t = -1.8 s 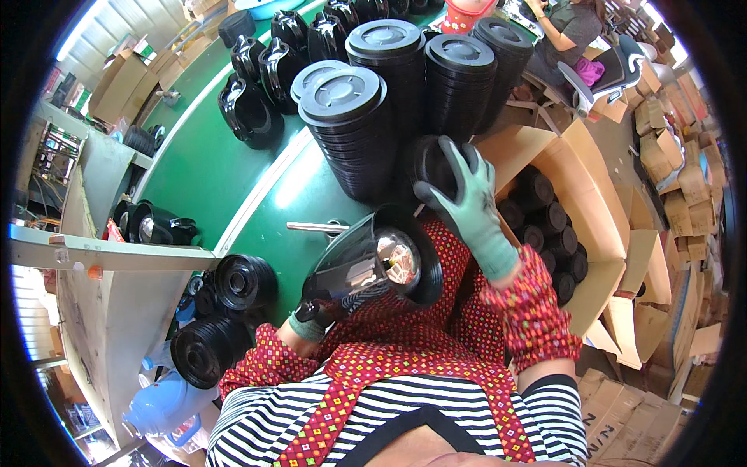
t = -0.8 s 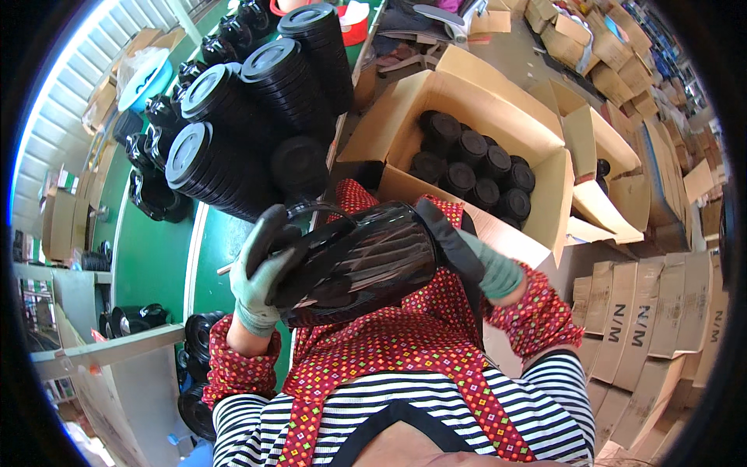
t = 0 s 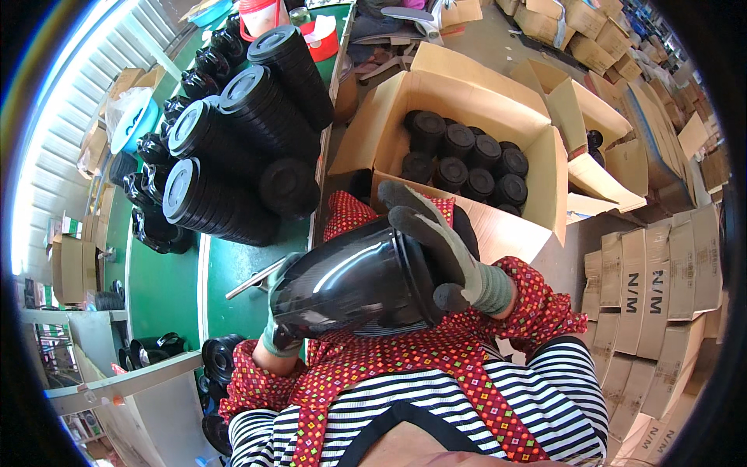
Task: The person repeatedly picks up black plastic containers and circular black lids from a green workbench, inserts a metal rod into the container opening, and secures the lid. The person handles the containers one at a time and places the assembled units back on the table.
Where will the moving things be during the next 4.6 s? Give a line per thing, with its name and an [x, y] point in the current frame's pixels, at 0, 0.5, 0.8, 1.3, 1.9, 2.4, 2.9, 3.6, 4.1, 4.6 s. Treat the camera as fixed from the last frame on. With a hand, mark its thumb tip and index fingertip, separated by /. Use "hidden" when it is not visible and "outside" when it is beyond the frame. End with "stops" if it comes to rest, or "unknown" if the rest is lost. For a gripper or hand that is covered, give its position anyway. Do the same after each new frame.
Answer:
glossy black thermos jug: [348, 283] [357, 261] [338, 272] [342, 262] [346, 264] [382, 215] [390, 241] [401, 256] [393, 254] [363, 274]
round black plastic lid: [420, 271] [437, 237] [400, 261] [419, 242] [415, 240] hidden hidden [408, 208] hidden hidden
left hand: [298, 284]/[293, 248] [315, 277]/[301, 243] [309, 273]/[317, 249] [307, 270]/[312, 239] [302, 272]/[319, 252] [341, 294]/[296, 226] [386, 296]/[373, 253] [327, 327]/[281, 266] [380, 304]/[340, 239] [348, 310]/[339, 245]
right hand: [435, 232]/[395, 188] [415, 233]/[398, 198] [417, 295]/[390, 215] [414, 270]/[392, 196] [415, 249]/[402, 198] [418, 219]/[400, 204] [435, 202]/[419, 183] [407, 202]/[399, 195] [410, 214]/[396, 205] [405, 296]/[372, 266]

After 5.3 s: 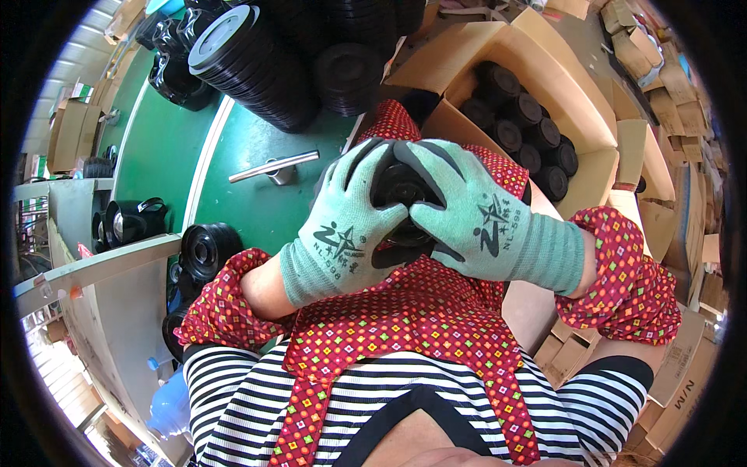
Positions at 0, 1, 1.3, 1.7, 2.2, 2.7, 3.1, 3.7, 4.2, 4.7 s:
glossy black thermos jug: [404, 201] [440, 221] [451, 215] [478, 225] stops
round black plastic lid: hidden [452, 176] [453, 172] [494, 175] stops
metal T-handle wrench: [277, 167] [275, 166] [307, 142] [465, 160] [468, 157] [487, 156] [461, 176] [493, 160] [476, 151] [469, 147]
left hand: [403, 253]/[412, 209] [249, 193]/[252, 157] [275, 181]/[280, 143] [437, 216]/[464, 115] [536, 248]/[538, 218] [511, 186]/[504, 140] [413, 182]/[438, 135] [445, 199]/[471, 170] [531, 231]/[538, 193] [541, 269]/[550, 245]
right hand: [433, 244]/[412, 209] [452, 178]/[459, 162] [477, 185]/[468, 163] [459, 132]/[448, 115] [445, 153]/[424, 149] [467, 208]/[460, 161] [465, 222]/[469, 155] [496, 124]/[472, 118] [391, 122]/[375, 138] [411, 160]/[392, 146]

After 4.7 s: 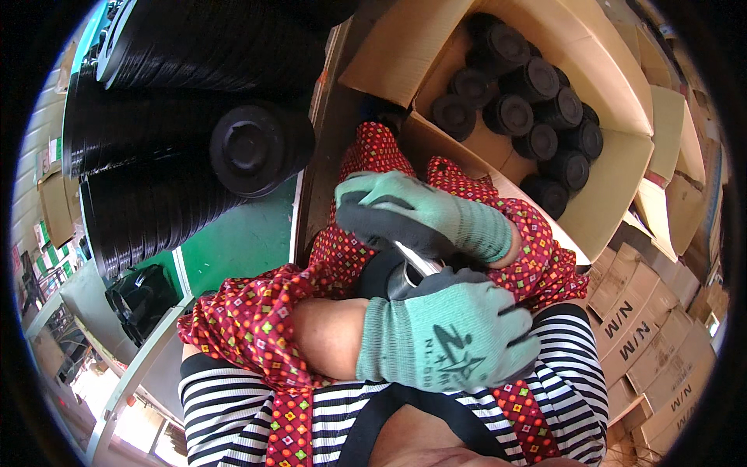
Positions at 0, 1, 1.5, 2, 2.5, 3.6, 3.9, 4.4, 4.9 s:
glossy black thermos jug: [379, 284] [422, 301] [288, 314] [107, 206] [109, 166] stops
glossy black thermos jug: [142, 294] [142, 294] [142, 294] [142, 294] [142, 294] [225, 307] [329, 322] [314, 313] [285, 264]
round black plastic lid: [388, 278] [456, 259] hidden hidden hidden hidden hidden hidden hidden
metal T-handle wrench: [414, 260] [265, 222] [241, 268] stops
left hand: [497, 367]/[514, 342] [287, 218]/[271, 186] [299, 363]/[261, 336] [112, 207]/[117, 203] [124, 181]/[111, 203] [261, 377]/[240, 376] [278, 319]/[284, 286] [301, 318]/[319, 290] [273, 292]/[262, 260]
right hand: [359, 247]/[336, 231] [451, 304]/[457, 241] [355, 227]/[315, 216] [331, 253]/[318, 237] [317, 257]/[304, 245] [212, 349]/[226, 314] [391, 327]/[364, 264] [245, 331]/[224, 292] [269, 176]/[252, 103]

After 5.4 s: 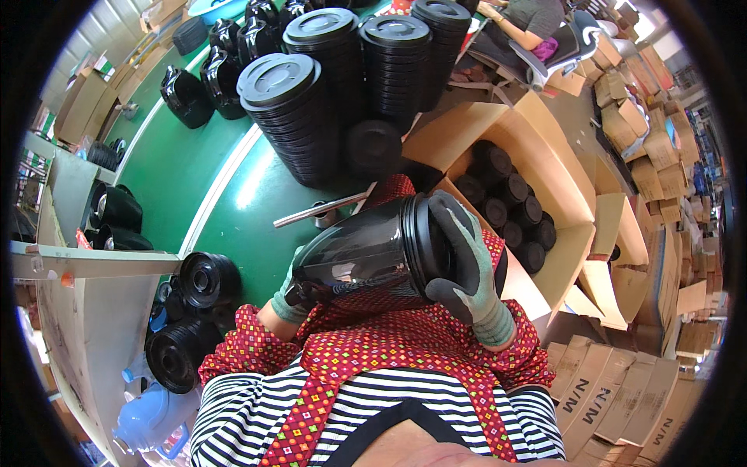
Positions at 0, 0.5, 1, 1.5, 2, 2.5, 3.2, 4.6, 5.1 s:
glossy black thermos jug: [360, 257] [397, 267] [408, 275] [411, 269] [401, 269] [406, 269] [474, 267] [443, 296] [466, 295]
round black plastic lid: [430, 248] [480, 267] [487, 282] [503, 292] [480, 288] [514, 301] hidden [454, 258] [503, 242]
metal T-handle wrench: [323, 210] [323, 210] [323, 210] [323, 210] [323, 210] [323, 210] [323, 210] [367, 209] [480, 242]
left hand: [341, 229]/[380, 228] [360, 249]/[355, 215] [379, 257]/[375, 214] [370, 240]/[377, 204] [369, 244]/[379, 212] [370, 231]/[393, 222] [456, 329]/[482, 250] [314, 244]/[332, 205] [494, 260]/[502, 202]
right hand: [417, 295]/[433, 203] [482, 237]/[455, 226] [484, 243]/[463, 225] [508, 262]/[477, 214] [484, 261]/[458, 230] [464, 343]/[493, 273] [501, 249]/[482, 230] [467, 259]/[453, 241] [452, 222]/[444, 198]

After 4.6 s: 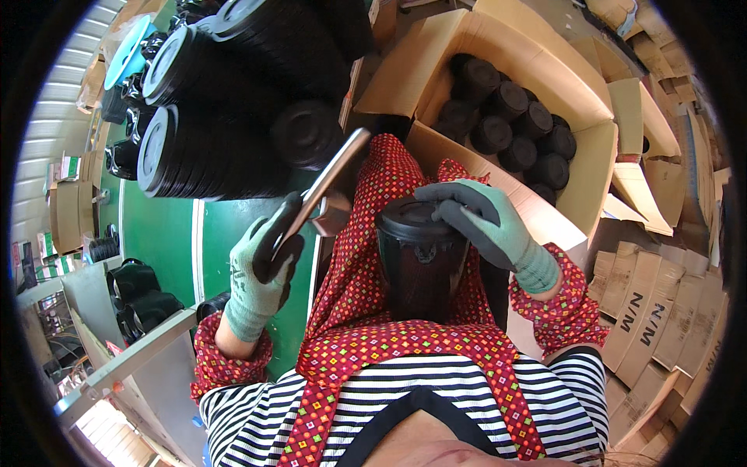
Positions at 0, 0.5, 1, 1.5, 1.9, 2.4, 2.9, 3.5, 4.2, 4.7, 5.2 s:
glossy black thermos jug: [420, 266] [434, 268] [434, 268] [434, 268] [434, 268] [434, 268] [425, 272] [288, 261] [154, 187] stops
glossy black thermos jug: [134, 281] [134, 281] [134, 281] [134, 281] [134, 281] [134, 281] [134, 281] [134, 281] [134, 281] [112, 303] [107, 298]
round black plastic lid: [418, 221] [448, 203] [448, 203] [448, 203] [448, 203] [448, 203] [441, 228] hidden hidden hidden hidden
metal T-handle wrench: [323, 190] [436, 200] [431, 196] [454, 195] [444, 206] [431, 172] [279, 246] [245, 279] stops
left hand: [288, 244]/[288, 201] [433, 234]/[444, 143] [500, 314]/[518, 266] [455, 271]/[452, 153] [404, 214]/[418, 180] [403, 173]/[397, 157] [278, 268]/[267, 261] [288, 325]/[248, 296] [161, 186]/[162, 193] [132, 261]/[119, 283] [136, 252]/[126, 258]
right hand: [444, 212]/[424, 194] [417, 172]/[398, 148] [423, 207]/[407, 182] [439, 236]/[421, 179] [467, 249]/[461, 181] [460, 200]/[445, 138] [450, 247]/[453, 199] [340, 188]/[313, 211] [344, 227]/[329, 235] [344, 239]/[327, 240] [314, 257]/[306, 256]

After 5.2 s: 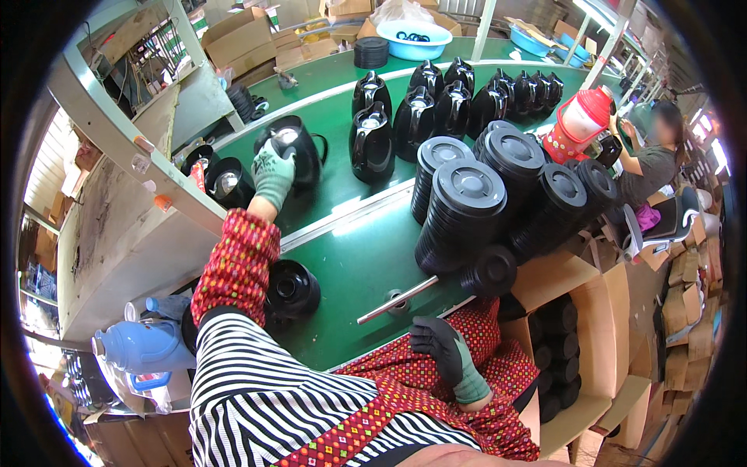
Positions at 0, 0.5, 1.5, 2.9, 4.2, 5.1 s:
glossy black thermos jug: [289, 156] [407, 320] [429, 347] [493, 374] [516, 404] [513, 398]
round black plastic lid: [495, 270] [495, 270] [496, 269] [555, 402] [559, 432] [532, 414]
left hand: [293, 151]/[278, 141] [367, 347]/[386, 332] [423, 328]/[442, 321] [460, 342]/[475, 348] [462, 361]/[478, 323] [473, 355]/[497, 330]
right hand: [431, 327]/[417, 319] [420, 300]/[415, 271] [472, 289]/[490, 261] [542, 426]/[565, 373] [519, 451]/[568, 392] [545, 397]/[539, 368]

